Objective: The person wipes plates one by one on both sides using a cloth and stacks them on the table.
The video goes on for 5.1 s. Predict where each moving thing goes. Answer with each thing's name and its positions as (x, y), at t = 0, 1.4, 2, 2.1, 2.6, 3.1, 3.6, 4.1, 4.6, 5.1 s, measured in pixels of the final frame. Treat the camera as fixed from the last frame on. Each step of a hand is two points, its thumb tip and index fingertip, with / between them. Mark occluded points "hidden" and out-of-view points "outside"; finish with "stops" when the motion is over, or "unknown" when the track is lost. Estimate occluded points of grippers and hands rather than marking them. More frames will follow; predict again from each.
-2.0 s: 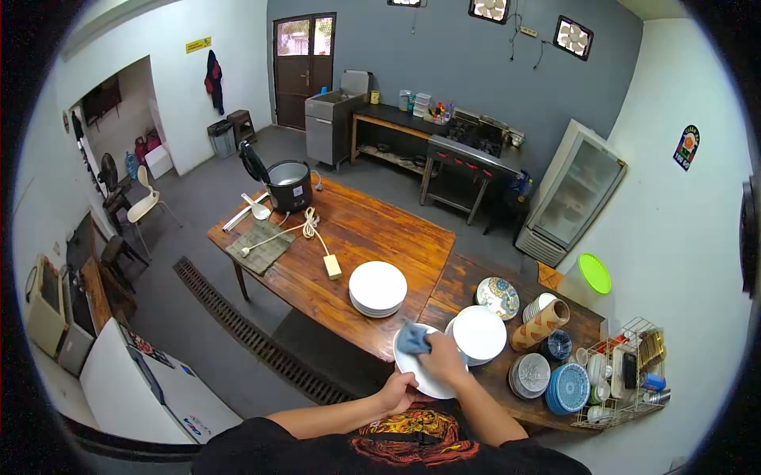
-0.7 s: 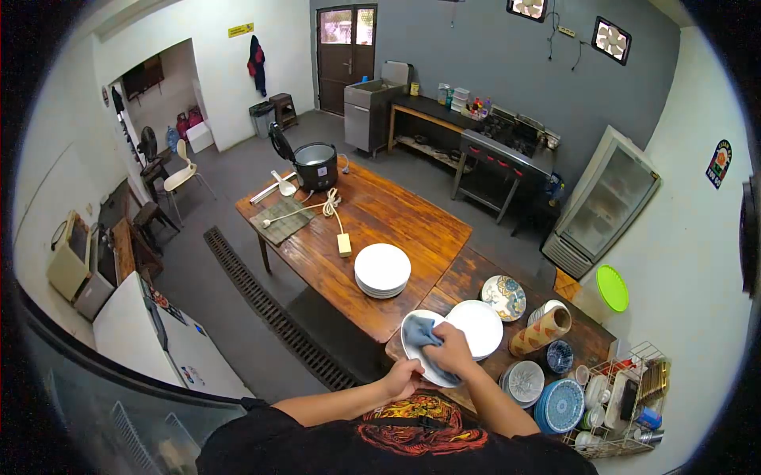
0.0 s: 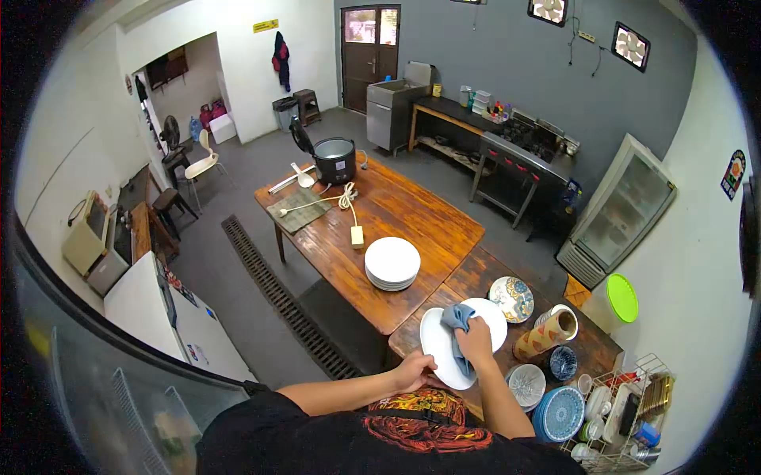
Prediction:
white plate: (447, 349) (441, 349) (437, 356) (441, 360) (450, 371) (469, 379) (493, 385) (499, 379) (476, 378) (439, 348)
blue cloth: (458, 321) (428, 346) (424, 336) (432, 332) (434, 349) (457, 348) (482, 355) (493, 361) (478, 350) (424, 329)
left hand: (434, 365)/(444, 354) (424, 376)/(436, 349) (426, 379)/(436, 358) (427, 378)/(438, 363) (431, 381)/(443, 373) (451, 389)/(463, 378) (478, 394)/(489, 385) (484, 396)/(491, 384) (470, 392)/(476, 372) (432, 372)/(442, 359)
right hand: (458, 331)/(463, 330) (442, 361)/(444, 349) (425, 352)/(429, 348) (437, 346)/(442, 342) (440, 365)/(441, 359) (460, 362)/(462, 357) (484, 370)/(487, 366) (496, 376)/(495, 370) (477, 366)/(476, 358) (428, 349)/(429, 345)

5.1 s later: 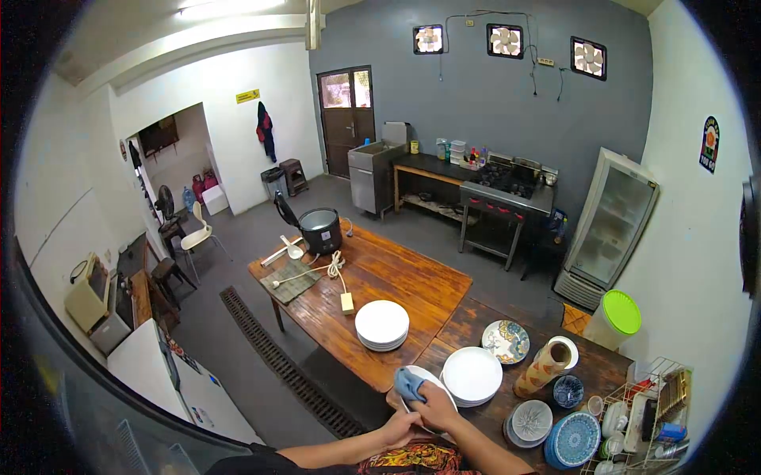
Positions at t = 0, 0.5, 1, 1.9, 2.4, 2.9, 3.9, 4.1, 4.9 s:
white plate: (426, 399) (396, 389) (391, 399) (427, 394) (415, 392) (405, 388) (399, 387) (399, 385) (415, 389)
blue cloth: (409, 384) (384, 378) (376, 380) (426, 372) (430, 384) (425, 393) (422, 398) (402, 410) (444, 384)
left hand: (421, 422)/(430, 409) (391, 406)/(400, 389) (384, 408)/(400, 399) (416, 409)/(426, 400) (404, 412)/(415, 396) (397, 410)/(408, 394) (377, 393)/(399, 388) (377, 394)/(399, 390) (401, 415)/(409, 397)
right hand: (414, 401)/(416, 398) (390, 392)/(390, 386) (381, 392)/(386, 388) (429, 386)/(437, 384) (439, 395)/(447, 390) (440, 405)/(448, 400) (436, 409)/(440, 403) (422, 417)/(425, 410) (462, 390)/(458, 382)

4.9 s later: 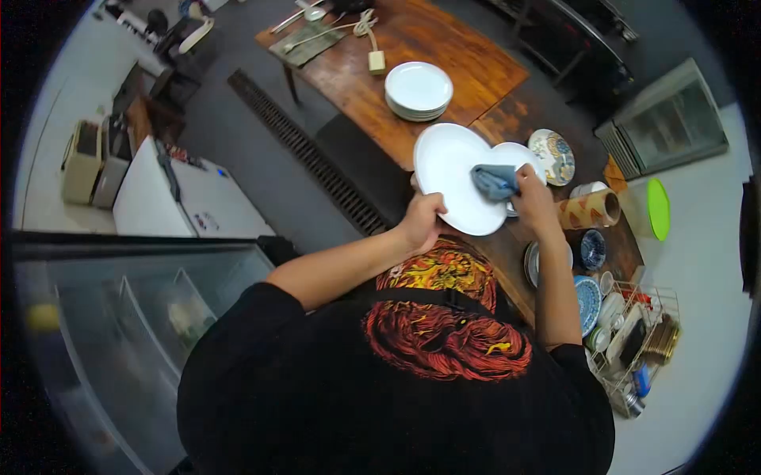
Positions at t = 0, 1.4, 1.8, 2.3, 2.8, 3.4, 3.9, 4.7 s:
white plate: (460, 178) (484, 207) (483, 191) (524, 173) (505, 130) (522, 151) (522, 154) (507, 182)
blue cloth: (495, 182) (476, 148) (508, 152) (547, 121) (531, 80) (544, 105) (551, 116) (528, 143)
left hand: (438, 212)/(448, 187) (473, 214)/(485, 196) (451, 206)/(469, 182) (529, 297)/(536, 278) (633, 424)/(639, 403) (665, 398)/(650, 410) (593, 300)/(583, 307) (460, 181)/(482, 157)
right hand: (514, 197)/(512, 186) (487, 152)/(484, 135) (510, 171)/(508, 148) (555, 141)/(544, 116) (544, 103)/(529, 84) (554, 122)/(541, 105) (559, 137)/(551, 108) (528, 160)/(533, 139)

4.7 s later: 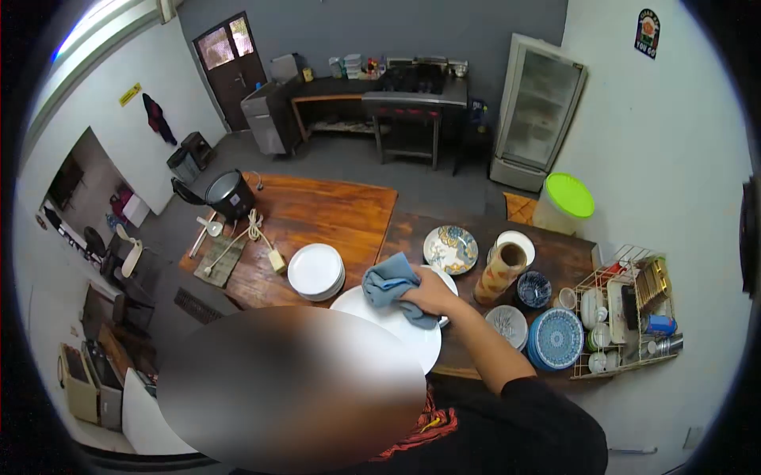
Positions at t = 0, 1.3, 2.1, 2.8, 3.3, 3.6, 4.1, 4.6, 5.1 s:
white plate: (388, 330) (358, 334) (370, 331) (370, 340) (373, 339) (385, 310) (365, 361) (365, 344) (367, 353)
blue cloth: (392, 285) (327, 314) (398, 308) (421, 346) (430, 301) (442, 268) (385, 381) (431, 293) (337, 370)
left hand: (343, 360)/(358, 326) (340, 367)/(358, 338) (357, 372)/(366, 335) (355, 376)/(359, 340) (350, 378)/(361, 340) (363, 360)/(374, 345) (337, 358)/(365, 344) (371, 373)/(365, 353) (386, 381)/(379, 359)
right hand: (399, 298)/(396, 278) (341, 329)/(342, 321) (416, 322)/(418, 314) (438, 349)/(427, 342) (412, 339)/(410, 314) (422, 313)/(430, 291) (396, 381)/(376, 384) (430, 283)/(439, 279) (368, 372)/(337, 361)

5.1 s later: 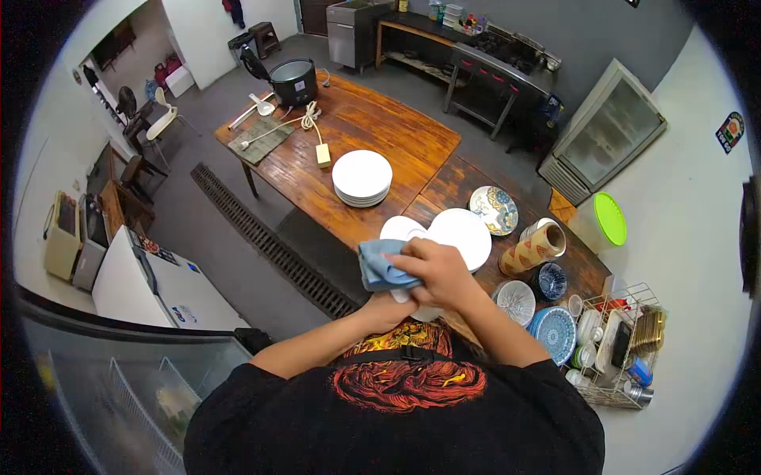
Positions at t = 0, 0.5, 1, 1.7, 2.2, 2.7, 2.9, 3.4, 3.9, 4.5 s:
white plate: (410, 264) (403, 256) (404, 258) (401, 263) (392, 243) (368, 240) (394, 247) (393, 253) (399, 265) (397, 260)
blue cloth: (385, 266) (376, 291) (373, 267) (378, 220) (429, 230) (431, 270) (429, 206) (400, 198) (384, 225) (390, 211)
left hand: (419, 299)/(419, 274) (406, 296)/(413, 279) (416, 300)/(418, 278) (414, 293)/(414, 265) (411, 293)/(407, 263) (398, 290)/(398, 278) (411, 293)/(411, 272) (409, 301)/(408, 274) (408, 302)/(409, 272) (404, 300)/(403, 275)
right hand: (414, 279)/(392, 255) (405, 297)/(383, 282) (401, 273)/(384, 260) (398, 237)/(388, 217) (419, 220)/(419, 217) (410, 246)/(397, 243) (434, 192)/(425, 190) (404, 225)/(395, 205) (401, 244)/(388, 223) (404, 229)/(393, 207)

